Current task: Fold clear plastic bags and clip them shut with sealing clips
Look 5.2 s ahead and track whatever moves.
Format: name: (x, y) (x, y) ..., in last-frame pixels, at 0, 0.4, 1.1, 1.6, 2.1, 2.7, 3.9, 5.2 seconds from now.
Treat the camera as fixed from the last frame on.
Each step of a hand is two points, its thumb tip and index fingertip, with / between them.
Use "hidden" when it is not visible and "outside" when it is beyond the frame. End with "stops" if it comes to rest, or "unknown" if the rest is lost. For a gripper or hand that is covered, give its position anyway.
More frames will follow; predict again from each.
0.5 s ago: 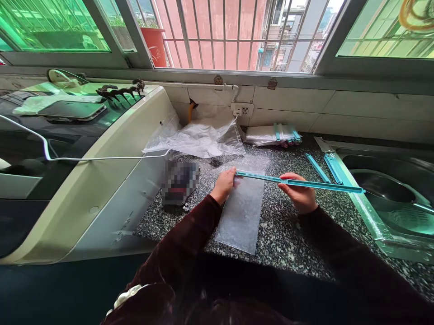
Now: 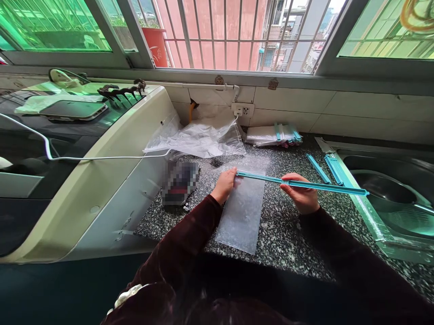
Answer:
clear plastic bag: (242, 206) (242, 206) (245, 203) (250, 206) (250, 206) (249, 208) (247, 206) (248, 217)
long blue sealing clip: (301, 183) (303, 183) (318, 178) (307, 182) (300, 186) (293, 185) (282, 181) (264, 183)
left hand: (237, 166)/(240, 176) (237, 163)/(240, 173) (247, 176)/(251, 174) (248, 174)/(253, 176) (250, 173)/(244, 181) (245, 175)/(241, 177) (244, 174)/(236, 181) (253, 181)/(246, 189)
right hand: (280, 184)/(282, 180) (281, 183)/(283, 181) (295, 175)/(299, 171) (285, 180)/(288, 177) (279, 185)/(281, 182) (277, 186)/(278, 183) (287, 184)/(288, 182) (271, 190)/(270, 186)

